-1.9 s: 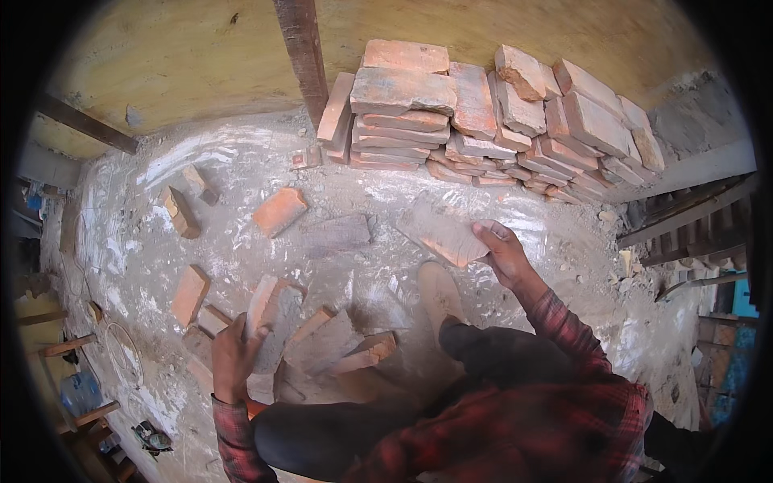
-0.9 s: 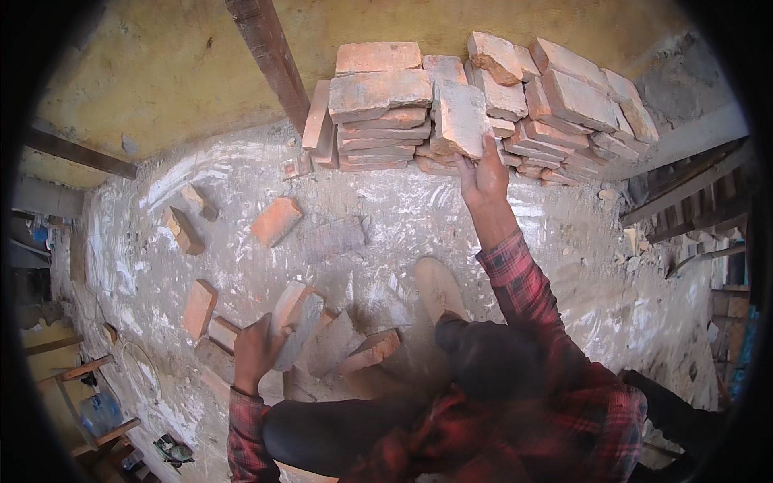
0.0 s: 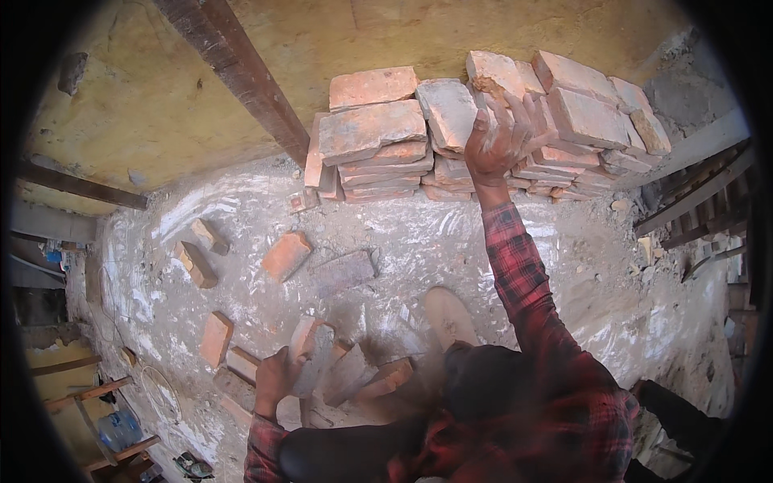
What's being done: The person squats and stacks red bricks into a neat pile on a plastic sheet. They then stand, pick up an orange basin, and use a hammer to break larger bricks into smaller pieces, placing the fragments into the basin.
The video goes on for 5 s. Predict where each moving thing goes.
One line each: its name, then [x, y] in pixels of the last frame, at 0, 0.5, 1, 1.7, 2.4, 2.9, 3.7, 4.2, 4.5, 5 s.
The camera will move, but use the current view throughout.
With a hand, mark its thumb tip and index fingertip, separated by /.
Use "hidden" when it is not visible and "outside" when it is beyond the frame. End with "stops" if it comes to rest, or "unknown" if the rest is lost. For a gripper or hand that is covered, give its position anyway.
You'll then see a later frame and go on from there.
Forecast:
flat dusty brick with a broken end: [448, 115] [445, 94] [459, 107] stops
red brick with a grey mortar patch: [312, 353] [314, 356] [323, 323] [368, 97] [357, 67] [351, 70] [345, 84] [362, 71] [359, 80] [364, 81]
left hand: [306, 359]/[289, 359] [306, 365]/[290, 363] [309, 332]/[306, 326] [362, 136]/[323, 105] [286, 363]/[274, 348] [275, 376]/[265, 362] [296, 375]/[287, 359] [319, 366]/[312, 341] [355, 228]/[328, 194] [387, 156]/[331, 137]
right hand: [480, 113]/[489, 103] [436, 115]/[441, 88] [411, 252]/[411, 209] [406, 119]/[427, 63] [374, 47]/[372, 25] [362, 76]/[342, 43] [362, 92]/[344, 67] [378, 89]/[385, 49] [374, 87]/[377, 49] [387, 90]/[371, 55]

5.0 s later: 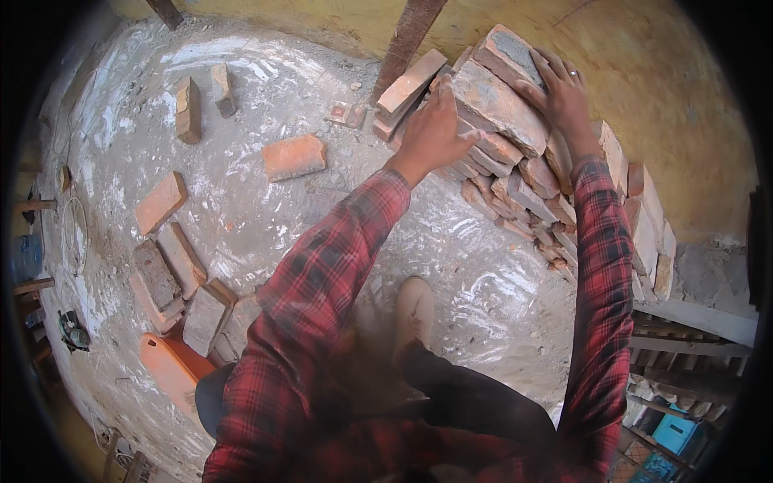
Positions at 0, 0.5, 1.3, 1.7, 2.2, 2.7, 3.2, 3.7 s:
red brick with a grey mortar patch: [512, 63] [531, 72] stops
grey cement-coated brick: [205, 319] [205, 319] [206, 328] [205, 340] [241, 308] [534, 262] [446, 273] [400, 296]
pale pink brick: [222, 293] [222, 293] [200, 304] [213, 291] [235, 268] [329, 256] [457, 241] [414, 265]
broken orange brick piece: [611, 151] [611, 151] [611, 151] [611, 151] [611, 151] [611, 151] [611, 151] [590, 149]
left hand: [483, 136]/[442, 79] [241, 224]/[235, 190] [171, 278]/[160, 286] [175, 279]/[159, 288] [169, 278]/[145, 285] [391, 289]/[404, 223] [401, 251]/[425, 238] [366, 279]/[386, 269]
right hand: [522, 86]/[533, 50] [468, 109]/[476, 71] [220, 321]/[218, 282] [245, 340]/[209, 319] [275, 305]/[269, 264] [518, 301]/[509, 260] [535, 253]/[552, 197] [579, 157]/[596, 137]

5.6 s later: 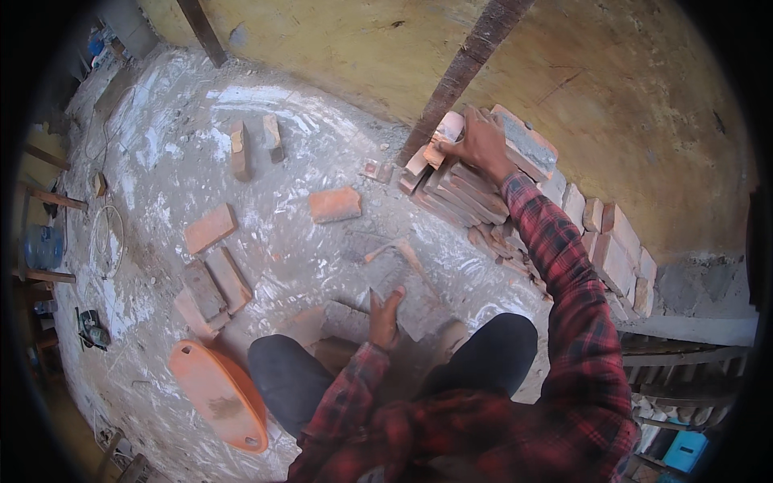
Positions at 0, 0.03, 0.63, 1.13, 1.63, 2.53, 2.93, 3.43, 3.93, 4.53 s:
grey cement-coated brick: [400, 290] [400, 290] [396, 287] [434, 280] [570, 194] [585, 223] [586, 214] [578, 210] [579, 226] [579, 243]
pale pink brick: [407, 254] [407, 254] [403, 253] [468, 261] [509, 235] [571, 192] [563, 192] [559, 189] stops
left hand: [400, 291]/[390, 274] [399, 291]/[389, 274] [393, 286]/[379, 274] [439, 274]/[430, 250] [582, 218]/[556, 177] [553, 259]/[554, 224] [545, 255]/[564, 219] [543, 253]/[570, 218] [550, 257]/[576, 247] [556, 270]/[576, 266]
right hand: [444, 146]/[466, 116] [445, 147]/[467, 114] [454, 141]/[462, 125] [492, 311]/[487, 256] [569, 210]/[578, 207] [582, 251]/[604, 230] [573, 234]/[596, 228] [579, 221]/[598, 213] [581, 250]/[586, 242] [586, 271]/[581, 263]

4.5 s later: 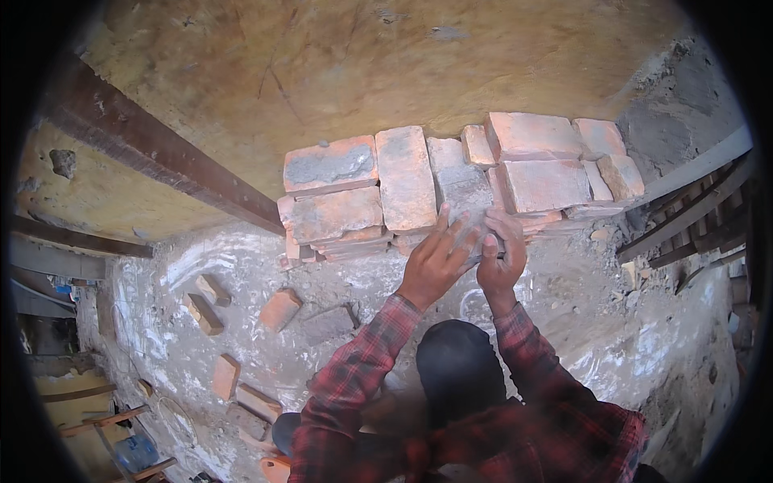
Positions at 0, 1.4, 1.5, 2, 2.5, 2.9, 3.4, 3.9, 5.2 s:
grey cement-coated brick: [466, 208] [445, 223] [443, 221] [443, 216] [449, 202] [451, 206] [458, 205] [452, 170] [452, 170]
left hand: [463, 254]/[481, 234] [479, 163]/[457, 162] [475, 163]/[458, 157] [471, 160]/[463, 164] [460, 251]/[458, 181] [447, 261]/[461, 199] [448, 248]/[442, 172] [432, 201]/[418, 155] [310, 447]/[305, 443]
right hand: [493, 235]/[487, 225] [461, 243]/[473, 226] [461, 240]/[473, 226] [459, 241]/[467, 225] [474, 228]/[476, 231] [486, 231]/[489, 231] [479, 242]/[503, 231] [483, 213]/[504, 191] [339, 413]/[313, 408]

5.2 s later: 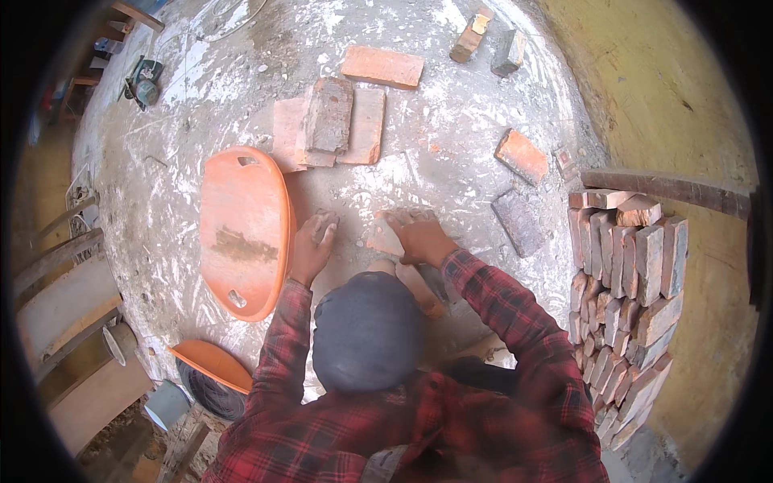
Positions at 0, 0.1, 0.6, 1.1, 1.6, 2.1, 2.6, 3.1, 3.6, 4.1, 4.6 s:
dusty orange brick: [391, 233] [397, 232] [406, 197] [661, 256] [661, 264] stops
red brick with a pale dusty face: [365, 124] [365, 124] [365, 124] [365, 124] [365, 124] [365, 124] [362, 124] [541, 267] [668, 347] stops
rough dark mortar-crusted brick: [329, 116] [329, 116] [329, 116] [329, 116] [329, 116] [329, 116] [326, 119] [340, 121] [379, 104] [570, 213] [532, 205]
smooth pale pink brick: [313, 155] [313, 155] [313, 155] [313, 155] [313, 155] [313, 155] [305, 111] [330, 101] [370, 87] [454, 118] [563, 183]
left hand: [333, 226]/[332, 214] [338, 222]/[339, 210] [328, 136]/[346, 117] [510, 322]/[511, 279] [521, 326]/[526, 294] [484, 265]/[498, 230] [332, 117]/[293, 110] [341, 119]/[306, 98] [387, 99]/[367, 62] [578, 222]/[569, 128] [535, 211]/[533, 127]
right hand: [402, 251]/[392, 211] [401, 254]/[380, 214] [396, 231]/[410, 175] [642, 264]/[678, 225] [649, 242]/[668, 235] [394, 132]/[410, 134] [349, 134]/[363, 144] [527, 289]/[547, 271] [652, 362]/[672, 361] [663, 306]/[684, 302] [673, 303]/[681, 302]

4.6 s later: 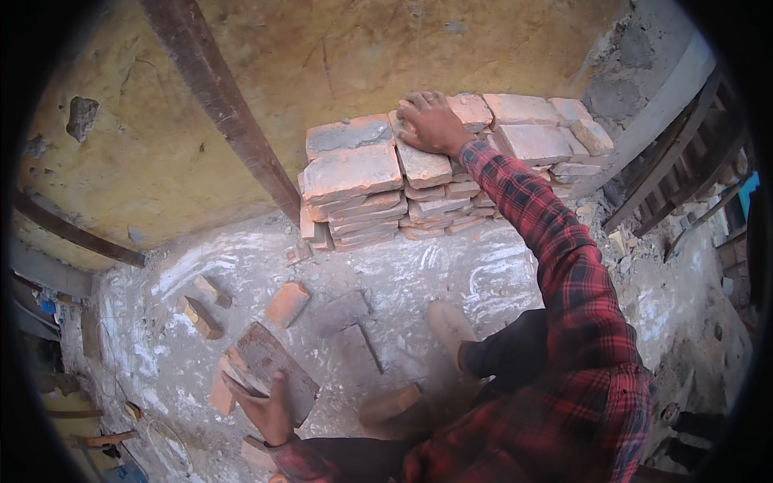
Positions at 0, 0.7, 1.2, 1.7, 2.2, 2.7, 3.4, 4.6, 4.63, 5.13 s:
red brick with a pale dusty face: [457, 115] [444, 125] [453, 123] [471, 125] [474, 130] [474, 130] hidden hidden hidden hidden
rough dark mortar-crusted brick: [277, 371] [290, 361] [287, 367] [285, 370] [296, 374] [387, 238] [490, 112] [339, 126] [338, 127] [303, 172]
smooth pale pink brick: [245, 371] [255, 359] [251, 370] [250, 375] [261, 379] [346, 243] [436, 125] [336, 176] [333, 178] [314, 208]
left hand: [276, 375]/[226, 368] [295, 367]/[239, 355] [295, 373]/[238, 360] [294, 373]/[234, 363] [304, 375]/[252, 355] [383, 230]/[332, 209] [423, 126]/[382, 117] [343, 186]/[296, 156] [350, 196]/[304, 161] [280, 282]/[250, 265]
right hand: [403, 130]/[402, 114] [438, 166]/[433, 142] [447, 135]/[460, 101] [457, 134]/[464, 113] [378, 233]/[370, 195] [411, 247]/[399, 198] [516, 125]/[497, 97] [362, 139]/[344, 111] [360, 137]/[344, 110] [325, 274]/[292, 259]

